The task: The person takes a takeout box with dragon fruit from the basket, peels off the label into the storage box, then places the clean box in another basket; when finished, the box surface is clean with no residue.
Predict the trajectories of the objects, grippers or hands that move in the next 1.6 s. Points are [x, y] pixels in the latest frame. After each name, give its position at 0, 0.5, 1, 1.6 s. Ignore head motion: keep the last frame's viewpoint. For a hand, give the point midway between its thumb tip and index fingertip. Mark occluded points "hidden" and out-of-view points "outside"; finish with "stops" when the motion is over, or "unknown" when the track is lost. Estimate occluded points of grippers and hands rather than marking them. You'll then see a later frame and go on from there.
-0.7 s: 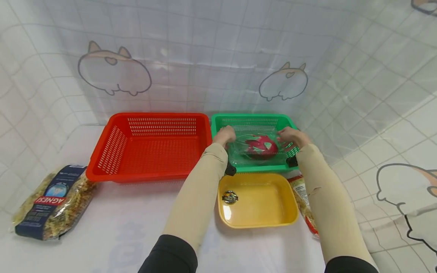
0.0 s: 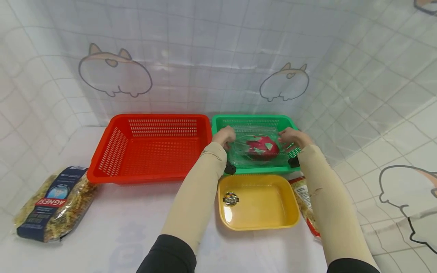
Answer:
left hand: [225, 132] [225, 132] [226, 126] [209, 129]

